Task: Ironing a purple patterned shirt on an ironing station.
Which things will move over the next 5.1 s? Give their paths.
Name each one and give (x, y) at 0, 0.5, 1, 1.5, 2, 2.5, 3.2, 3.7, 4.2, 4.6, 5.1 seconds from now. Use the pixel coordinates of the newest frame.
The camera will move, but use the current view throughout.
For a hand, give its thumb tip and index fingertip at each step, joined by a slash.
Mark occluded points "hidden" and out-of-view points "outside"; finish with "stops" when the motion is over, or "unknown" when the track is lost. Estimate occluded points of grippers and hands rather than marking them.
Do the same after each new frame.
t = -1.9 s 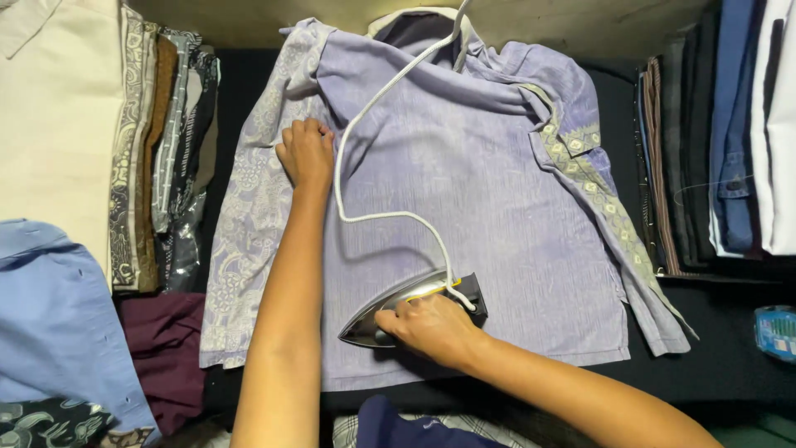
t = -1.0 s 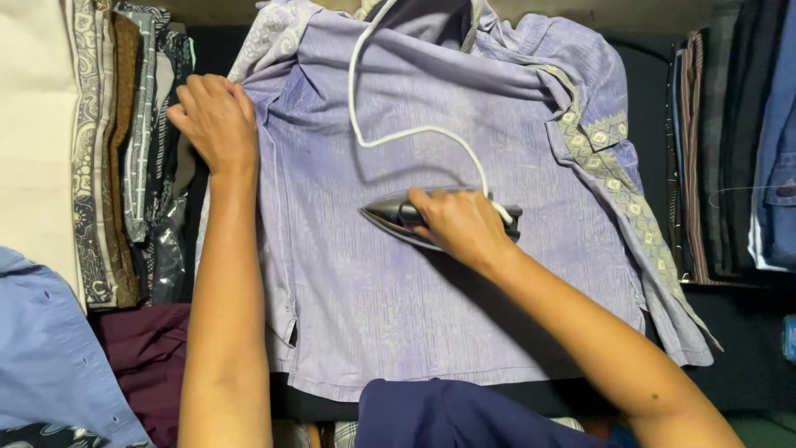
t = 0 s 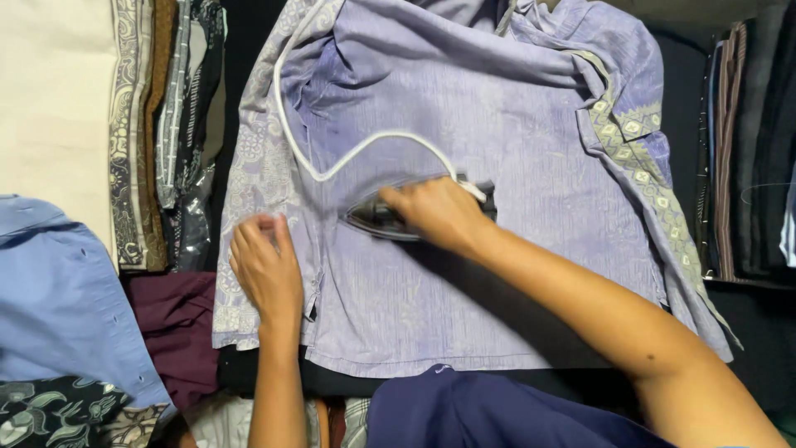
corded steel and black iron: (417, 209) (406, 186) (421, 320) (403, 224) (513, 320) (578, 140) (596, 293) (593, 269) (580, 248) (587, 149) (578, 178)
purple patterned shirt: (460, 174) (457, 187) (463, 175) (461, 167) (456, 169) (451, 173) (452, 173) (453, 196) (450, 174) (448, 168) (442, 163)
left hand: (282, 217)/(270, 223) (322, 343)/(315, 346) (317, 344)/(303, 337) (317, 342)/(309, 335) (311, 340)/(302, 335) (307, 340)/(302, 341) (297, 336)/(279, 331) (555, 136)/(541, 133) (636, 48)/(631, 42) (574, 53)/(597, 51) (526, 71)/(562, 47)
right hand: (405, 211)/(393, 196) (380, 185)/(393, 161) (406, 326)/(399, 321) (374, 218)/(385, 197) (504, 339)/(496, 310) (565, 111)/(598, 102) (604, 275)/(637, 269) (597, 247)/(612, 241) (581, 230)/(597, 226) (600, 107)/(617, 111) (580, 151)/(604, 143)

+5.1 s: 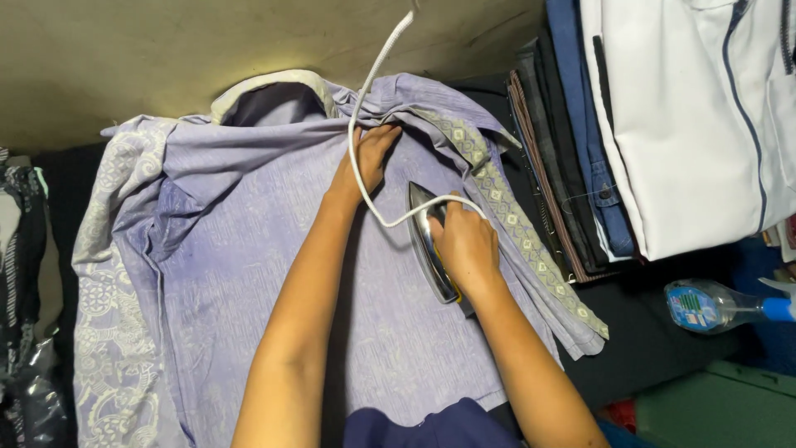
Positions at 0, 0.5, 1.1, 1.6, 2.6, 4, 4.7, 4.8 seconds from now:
corded steel and black iron: (442, 243) (441, 235) (527, 347) (533, 355) (504, 321) (496, 314) (494, 238) (496, 255)
purple patterned shirt: (317, 261) (344, 284) (344, 284) (344, 284) (343, 268) (330, 256) (353, 291) (353, 291)
left hand: (378, 152)/(400, 127) (330, 292)/(305, 267) (308, 381)/(273, 356) (397, 325)/(397, 302) (540, 207)/(539, 209) (453, 177)/(453, 170) (385, 218)/(379, 187) (351, 258)/(340, 226)
right hand: (432, 221)/(454, 205) (432, 205)/(450, 200) (526, 324)/(553, 325) (533, 332)/(554, 322) (508, 309)/(529, 298) (497, 299)/(516, 284) (490, 199)/(508, 199) (488, 223)/(506, 223)

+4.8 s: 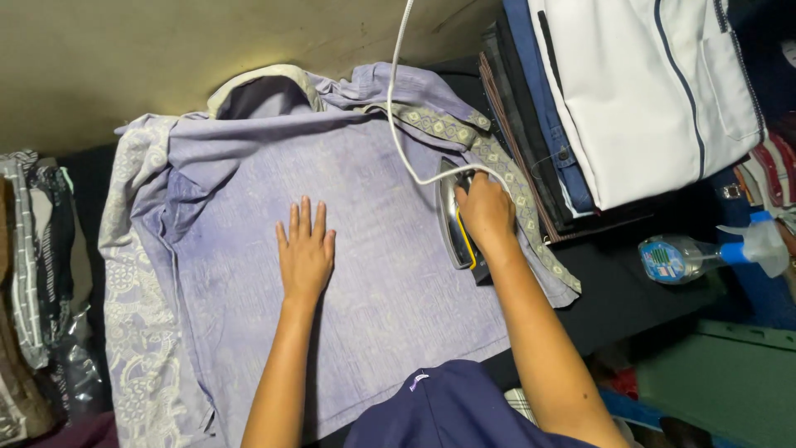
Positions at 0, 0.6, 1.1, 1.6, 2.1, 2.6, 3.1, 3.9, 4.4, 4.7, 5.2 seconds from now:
corded steel and black iron: (468, 221) (507, 320) (440, 339) (346, 400) (501, 333) (500, 329) (345, 382) (309, 391) (299, 397) (328, 381) (319, 317)
purple patterned shirt: (330, 255) (330, 255) (354, 247) (354, 240) (349, 258) (350, 261) (349, 257) (345, 241) stops
left hand: (334, 232)/(323, 204) (279, 379)/(258, 353) (261, 406)/(247, 415) (252, 414)/(243, 419) (251, 418)/(243, 423) (247, 425)/(241, 429) (245, 427)/(238, 431) (233, 446)/(226, 438) outside/(222, 445) outside (276, 387)/(240, 378)
right hand: (457, 191)/(476, 191) (498, 299)/(520, 287) (436, 345)/(421, 313) (315, 414)/(304, 409) (499, 343)/(493, 316) (501, 343)/(502, 321) (329, 398)/(310, 387) (288, 410)/(274, 399) (278, 407)/(258, 400) (315, 391)/(296, 379) (305, 330)/(287, 305)

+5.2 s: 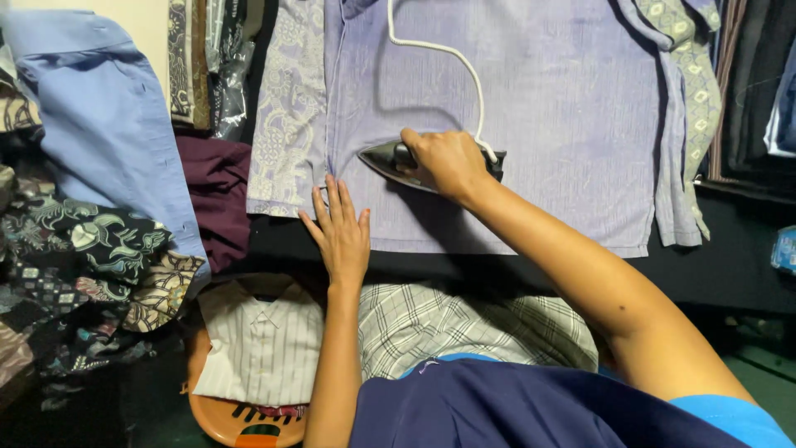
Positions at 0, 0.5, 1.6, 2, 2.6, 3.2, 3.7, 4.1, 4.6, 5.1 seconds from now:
corded steel and black iron: (430, 164) (442, 60) (518, 25) (540, 173) (628, 92) (561, 126) (502, 219) (618, 203) (619, 253) (706, 306)
left hand: (366, 208)/(341, 182) (369, 223)/(341, 192) (355, 224)/(335, 194) (352, 219)/(334, 190) (355, 215)/(338, 186) (353, 214)/(338, 184) (352, 212)/(338, 183) (351, 212)/(335, 184) stops
right hand: (412, 170)/(408, 138) (418, 49)/(432, 33) (491, 7)/(518, 0) (514, 176)/(529, 151) (603, 74)/(632, 72) (528, 124)/(541, 102) (483, 222)/(475, 206) (588, 190)/(619, 177) (601, 236)/(629, 229) (702, 272)/(743, 276)

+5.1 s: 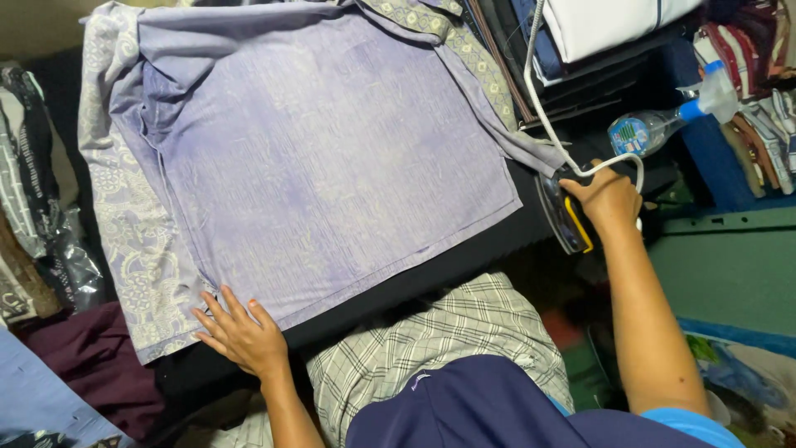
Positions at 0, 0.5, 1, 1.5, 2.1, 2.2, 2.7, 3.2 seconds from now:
corded steel and black iron: (578, 209) (609, 188) stops
purple patterned shirt: (311, 162) (323, 162) (327, 158) (337, 160) (355, 161) (354, 161) (351, 221) (338, 236)
left hand: (251, 303)/(223, 287) (174, 347)/(131, 353) (137, 353)/(143, 349) (30, 395)/(6, 407) (309, 289)/(282, 265) (311, 285)/(295, 268) (211, 424)/(216, 414) (216, 256)/(198, 241)
right hand: (564, 183)/(595, 168) (588, 149)/(584, 123) (534, 162)/(539, 160) (540, 169)/(537, 145) (473, 190)/(492, 156) (474, 190)/(482, 148) (543, 253)/(523, 247) (380, 182)/(384, 175)

